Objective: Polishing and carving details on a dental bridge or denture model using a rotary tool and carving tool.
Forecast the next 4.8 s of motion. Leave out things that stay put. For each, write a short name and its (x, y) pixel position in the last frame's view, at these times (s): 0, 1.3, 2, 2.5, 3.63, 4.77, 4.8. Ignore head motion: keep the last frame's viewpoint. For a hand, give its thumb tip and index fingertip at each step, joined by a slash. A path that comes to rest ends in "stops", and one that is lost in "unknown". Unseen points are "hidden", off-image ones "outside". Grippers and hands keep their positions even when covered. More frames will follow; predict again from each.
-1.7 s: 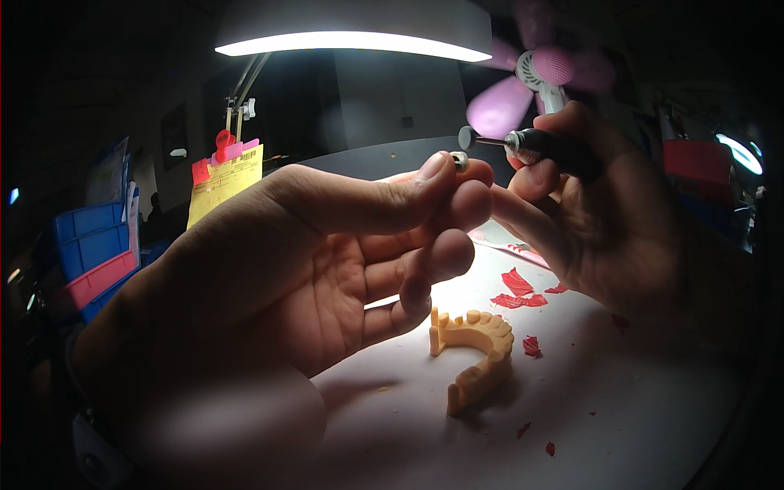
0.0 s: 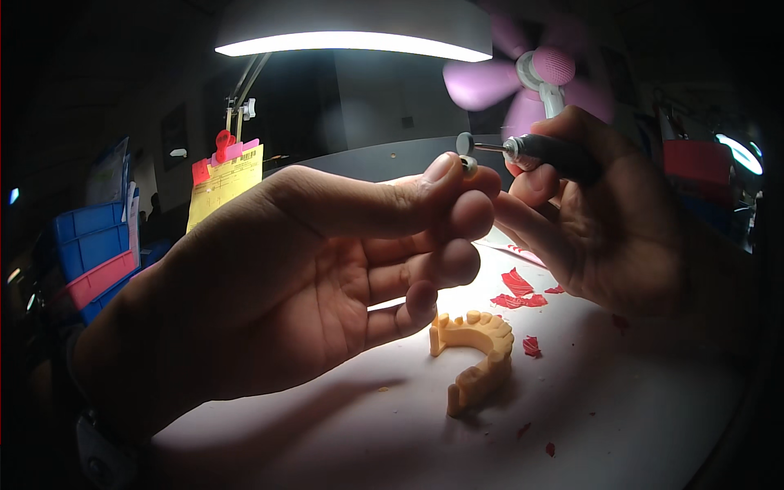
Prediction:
small dental crown: (468, 164) (466, 165) (465, 169) (461, 178) hidden hidden hidden
piece of red articulating paper: (517, 283) (517, 283) (517, 283) (517, 283) (517, 283) (478, 283) (477, 290)
left hand: (433, 162)/(472, 178) (412, 160)/(452, 180) (406, 166)/(455, 183) (429, 153)/(457, 182) (465, 329)/(438, 319) (458, 334)/(431, 324) (457, 331)/(430, 323)
right hand: (536, 118)/(533, 158) (536, 110)/(532, 144) (536, 118)/(534, 150) (545, 120)/(547, 154) (670, 260)/(687, 234) (503, 281)/(493, 271) (500, 291)/(489, 280)

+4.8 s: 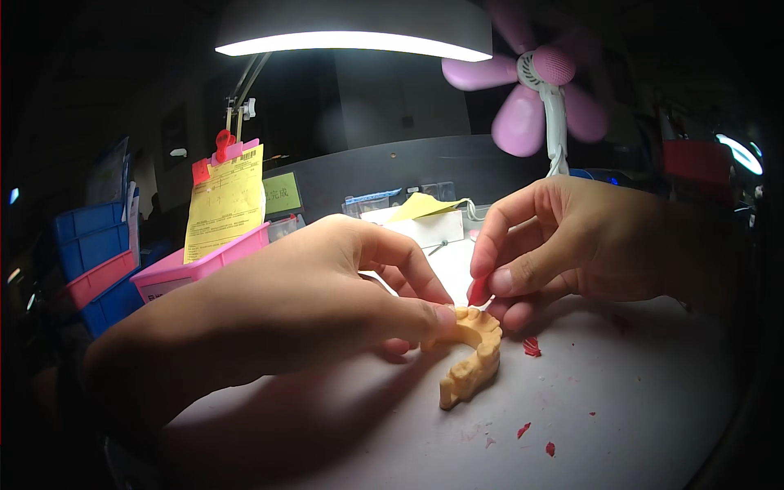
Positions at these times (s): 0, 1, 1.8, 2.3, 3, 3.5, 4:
piece of red articulating paper: (478, 290) (466, 297) (462, 299) (466, 281) (460, 291) (461, 298) (464, 303)
left hand: (458, 331)/(431, 323) (468, 310)/(443, 311) (473, 314)/(446, 314) (468, 327)/(441, 323) (467, 309)/(442, 312) (452, 325)/(432, 323) (454, 328)/(437, 323)
right hand: (501, 291)/(490, 280) (477, 298)/(465, 290) (464, 300)/(461, 298) (466, 282)/(467, 279) (464, 293)/(460, 285) (464, 300)/(460, 294) (463, 300)/(467, 298)

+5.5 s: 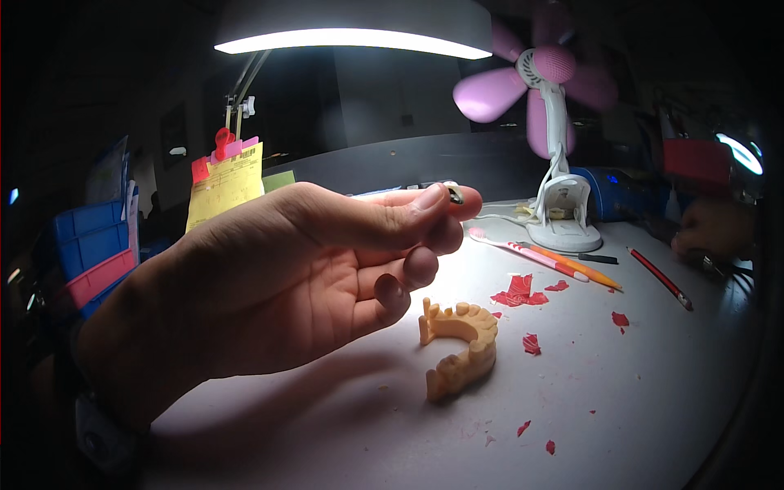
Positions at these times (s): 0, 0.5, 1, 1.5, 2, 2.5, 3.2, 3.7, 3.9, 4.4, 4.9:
small dental crown: (453, 194) (447, 171) (459, 169) (461, 175) (461, 176) (461, 179) (436, 236) (450, 303) stops
black rotary handpiece with grinding wheel: hidden (529, 112) (539, 154) (540, 158) (540, 159) (543, 160) (609, 156) hidden hidden hidden hidden
piece of red articulating paper: (519, 287) (519, 287) (519, 287) (519, 287) (519, 287) (519, 287) (519, 287) (519, 287) (519, 287) (519, 289) (479, 270)
left hand: (396, 192)/(442, 204) (396, 180)/(445, 178) (376, 183)/(420, 182) (385, 180)/(432, 179) (384, 186)/(429, 184) (384, 186)/(429, 185) (442, 240)/(429, 247) (457, 319)/(432, 310) (453, 324)/(431, 313) (460, 322)/(438, 316) (452, 326)/(436, 308)
right hand: (660, 228)/(668, 241) (535, 77)/(512, 117) (536, 112)/(517, 148) (533, 113)/(516, 156) (537, 113)/(519, 156) (539, 113)/(519, 156) (570, 129)/(563, 163) (697, 263)/(701, 259) (674, 239)/(674, 234) (525, 290)/(518, 283) (492, 275)/(481, 276)

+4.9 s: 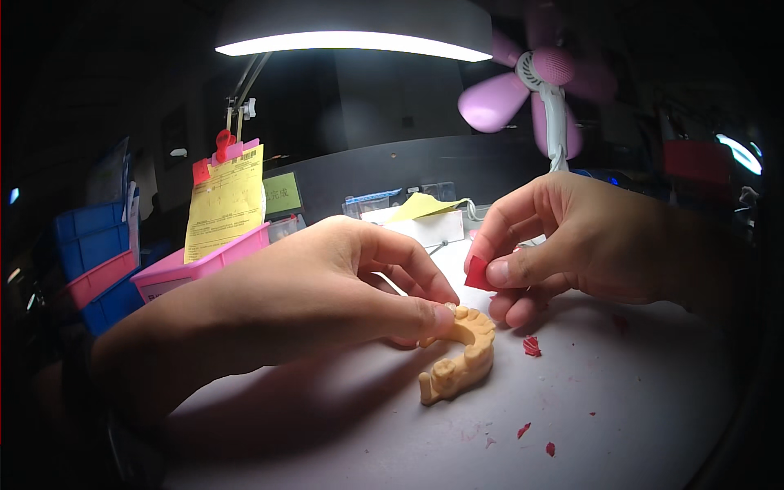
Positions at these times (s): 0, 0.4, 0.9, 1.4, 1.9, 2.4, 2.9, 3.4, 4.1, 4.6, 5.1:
small dental crown: (450, 309) hidden hidden hidden hidden (448, 276) (436, 174) (468, 188) (456, 166) stops
black rotary handpiece with grinding wheel: hidden hidden hidden hidden hidden hidden hidden (603, 138) (536, 155) (538, 155) (539, 161)
piece of red articulating paper: (479, 273) (469, 293) (465, 300) (463, 298) (465, 296) (473, 264) (537, 280) stops
left hand: (452, 329)/(437, 310) (466, 319)/(445, 310) (467, 317)/(443, 308) (455, 331)/(436, 321) (454, 333)/(436, 321) (461, 285)/(440, 287) (395, 168)/(427, 184) (379, 183)/(429, 178) (397, 177)/(444, 162) (388, 174)/(442, 159) (415, 179)/(452, 176)
right hand: (492, 278)/(481, 279) (482, 300)/(473, 298) (480, 302)/(470, 302) (468, 304)/(465, 298) (464, 291)/(470, 293) (479, 258)/(483, 266) (666, 228)/(681, 223) (600, 101)/(605, 148) (525, 131)/(516, 159) (529, 124)/(496, 169) (530, 126)/(507, 169)

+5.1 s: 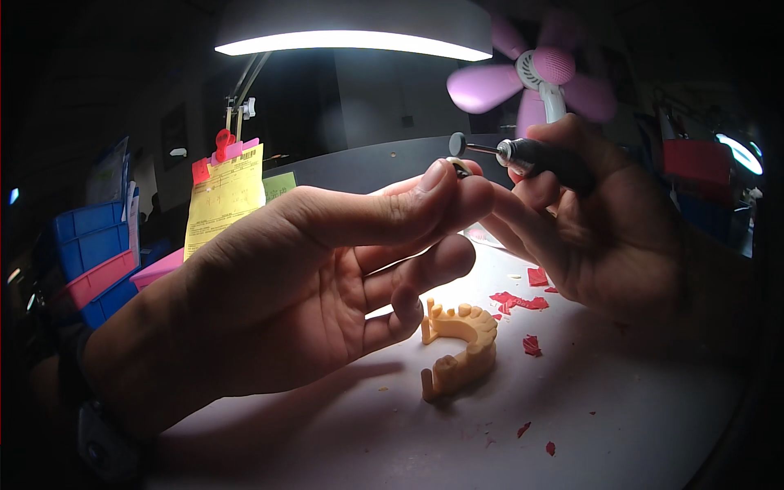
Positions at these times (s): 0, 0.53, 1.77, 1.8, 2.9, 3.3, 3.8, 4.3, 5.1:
small dental crown: (459, 168) (458, 169) (449, 298) (449, 297) hidden hidden hidden hidden hidden
black rotary handpiece with grinding wheel: (539, 158) (541, 158) (710, 235) (713, 237) hidden hidden hidden hidden hidden
yellow dental arch model: (477, 348) (477, 348) (477, 348) (477, 348) (471, 230) (495, 180) (466, 201) (483, 187) (485, 180)
left hand: (416, 176)/(452, 173) (412, 170)/(451, 176) (450, 311)/(434, 301) (451, 313)/(434, 302) (429, 252)/(422, 259) (414, 201)/(417, 241) (464, 223)/(448, 171) (498, 198)/(449, 135) (486, 205)/(465, 149)
right hand: (530, 124)/(507, 166) (531, 126)/(513, 168) (681, 215)/(674, 219) (683, 226)/(676, 225) (525, 284)/(477, 213) (474, 268)/(461, 195) (503, 255)/(514, 221) (485, 218)/(483, 168) (510, 214)/(492, 157)

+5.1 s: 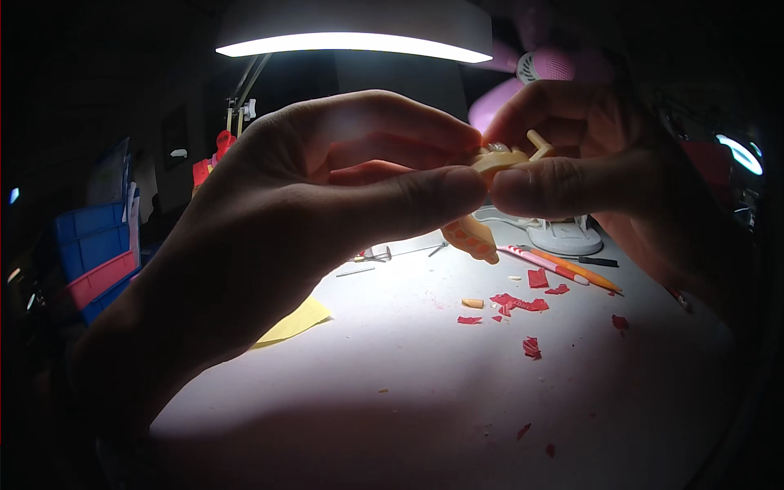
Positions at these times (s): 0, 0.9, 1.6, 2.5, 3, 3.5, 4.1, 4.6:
yellow dental arch model: (488, 181) (480, 176) (477, 180) (477, 184) (465, 244) (459, 213) (431, 255) (423, 255)
orange carving tool: (576, 269) (576, 269) (576, 269) (576, 269) (576, 269) (576, 269) (576, 269) (607, 252)
left hand: (489, 207)/(467, 151) (496, 209)/(473, 129) (476, 219)/(466, 133) (509, 245)/(493, 141) (417, 177)/(419, 192) (423, 269)/(419, 235) (442, 162)/(459, 212) (423, 167)/(440, 211)
right hand: (512, 215)/(494, 158) (501, 184)/(500, 155) (495, 176)/(513, 154) (505, 180)/(507, 162) (447, 234)/(459, 172) (490, 201)/(490, 161) (564, 230)/(565, 229) (579, 250)/(558, 244)

